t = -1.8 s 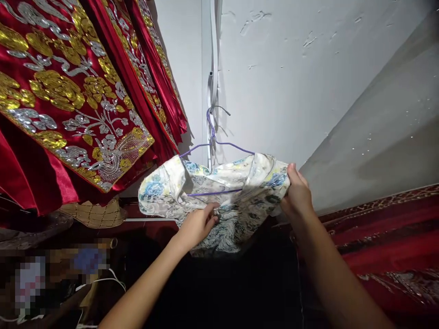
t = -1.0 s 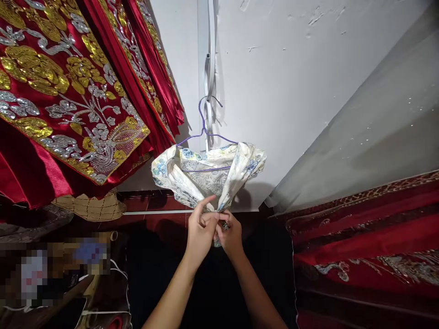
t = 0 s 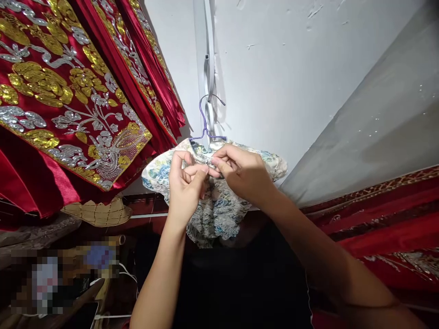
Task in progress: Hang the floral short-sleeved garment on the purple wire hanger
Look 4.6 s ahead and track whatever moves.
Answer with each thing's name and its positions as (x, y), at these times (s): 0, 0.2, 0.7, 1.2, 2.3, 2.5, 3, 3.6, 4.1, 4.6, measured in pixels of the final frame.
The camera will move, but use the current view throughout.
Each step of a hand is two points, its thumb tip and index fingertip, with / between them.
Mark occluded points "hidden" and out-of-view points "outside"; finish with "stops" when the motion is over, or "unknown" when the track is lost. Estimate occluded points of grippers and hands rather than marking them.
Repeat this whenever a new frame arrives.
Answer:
floral short-sleeved garment: (215, 196) (212, 183) (235, 197) (211, 193) (217, 233) (227, 235) (207, 204) (213, 204) (223, 192) (218, 190)
purple wire hanger: (206, 137) (206, 137) (206, 137) (206, 137) (206, 137) (206, 137) (206, 137) (219, 150) (210, 144) (206, 141)
left hand: (212, 163)/(192, 166) (211, 181)/(195, 184) (189, 156)/(178, 147) (159, 165)/(164, 164) (208, 225)/(198, 196) (213, 235)/(208, 236) (170, 208)/(168, 215) (176, 164)/(181, 151) (165, 158)/(170, 150) (161, 162)/(160, 161)
right hand: (215, 159)/(214, 164) (251, 131)/(246, 137) (313, 195)/(317, 198) (267, 202)/(273, 205) (216, 222)/(210, 223) (239, 231)/(244, 229) (227, 166)/(231, 172) (237, 182)/(242, 189) (278, 161)/(283, 166) unknown

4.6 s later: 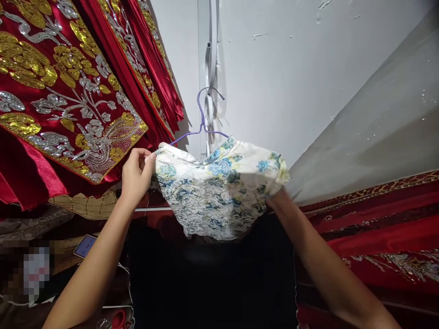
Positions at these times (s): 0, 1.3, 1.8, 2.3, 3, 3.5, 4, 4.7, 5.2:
floral short-sleeved garment: (214, 187) (209, 188) (204, 193) (195, 189) (215, 180) (209, 180) (209, 180) (210, 184) (215, 189)
purple wire hanger: (204, 137) (241, 134) (214, 138) stops
left hand: (156, 157)/(155, 155) (156, 186)/(172, 193) (170, 206)/(169, 203) (177, 216)/(176, 220) (216, 221)/(217, 224) (208, 221)/(209, 225) (209, 221)/(211, 225) (211, 217)/(212, 223) (210, 165)/(211, 156)

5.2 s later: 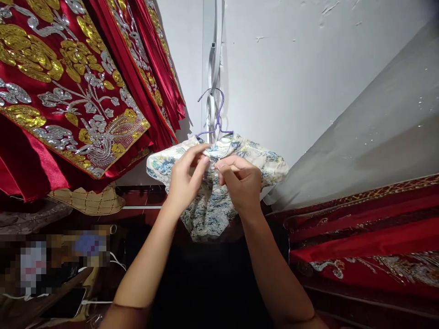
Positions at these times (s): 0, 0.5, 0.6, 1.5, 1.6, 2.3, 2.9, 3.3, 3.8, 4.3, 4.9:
floral short-sleeved garment: (214, 187) (195, 190) (203, 186) (223, 222) (222, 229) (198, 201) (223, 193) (232, 185) (219, 187) (209, 202) (182, 206)
purple wire hanger: (217, 132) (217, 132) (217, 132) (217, 132) (217, 132) (217, 132) (223, 139) (216, 132) (215, 133) (196, 158) (155, 181)
left hand: (209, 164)/(210, 155) (140, 170)/(145, 176) (149, 178)/(153, 186) (230, 204)/(231, 192) (217, 201)/(223, 199) (161, 197)/(160, 202) (181, 156)/(189, 150) (176, 144)/(175, 139) (168, 149)/(170, 146) (194, 160)/(200, 156) (159, 185)/(149, 178)
right hand: (220, 163)/(218, 174) (209, 192)/(214, 202) (209, 198)/(213, 207) (238, 195)/(216, 200) (223, 210)/(214, 210) (234, 175)/(239, 179) (272, 176)/(298, 147) (282, 155)/(280, 163) (284, 155)/(271, 166) (269, 233)/(256, 227) (221, 179)/(217, 173)

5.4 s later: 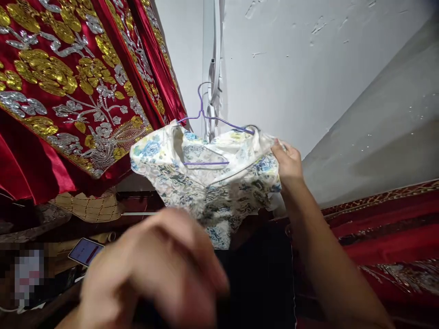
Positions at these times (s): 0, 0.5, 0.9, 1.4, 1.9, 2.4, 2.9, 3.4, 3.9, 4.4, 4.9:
floral short-sleeved garment: (209, 183) (209, 196) (215, 192) (210, 182) (210, 182) (215, 189) (211, 190) (213, 189) (214, 190) (212, 197) (212, 193)
purple wire hanger: (204, 128) (212, 147) (210, 147) (208, 139) stops
right hand: (272, 139)/(265, 142) (275, 162)/(264, 162) (280, 172)/(275, 169) (209, 219)/(208, 218) (212, 222)/(213, 224) (215, 222)/(217, 228) (210, 227)/(217, 230) (210, 236)/(216, 239) (213, 235)/(218, 239) (217, 167)/(212, 169) (220, 163)/(221, 174)

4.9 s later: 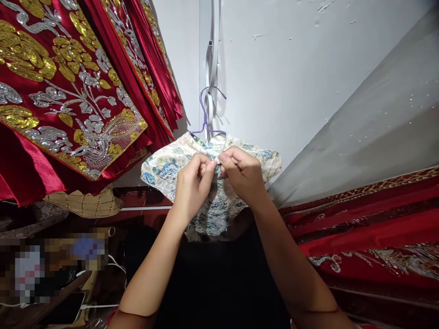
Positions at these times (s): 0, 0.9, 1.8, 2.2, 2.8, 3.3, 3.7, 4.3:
floral short-sleeved garment: (213, 187) (215, 188) (233, 185) (216, 187) (190, 212) (229, 240) (208, 217) (214, 225)
left hand: (217, 163)/(213, 172) (221, 168)/(216, 176) (183, 148)/(173, 138) (162, 157)/(149, 154) (153, 199)/(149, 200) (233, 227)/(212, 225) (177, 211)/(186, 202) (188, 238)/(178, 240)
right hand: (220, 156)/(221, 168) (222, 158)/(224, 171) (311, 177)/(315, 180) (274, 188)/(279, 188) (218, 191)/(219, 196) (223, 189)/(213, 211) (211, 186)/(206, 196) (232, 194)/(227, 190)

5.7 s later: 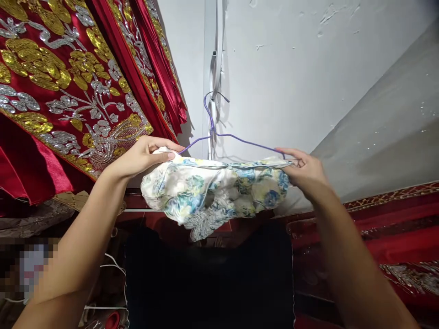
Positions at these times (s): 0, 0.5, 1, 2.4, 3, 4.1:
floral short-sleeved garment: (214, 190) (218, 187) (223, 183) (208, 186) (197, 201) (209, 183)
purple wire hanger: (218, 144) (214, 139) (209, 132) (231, 126) (214, 142) (214, 142)

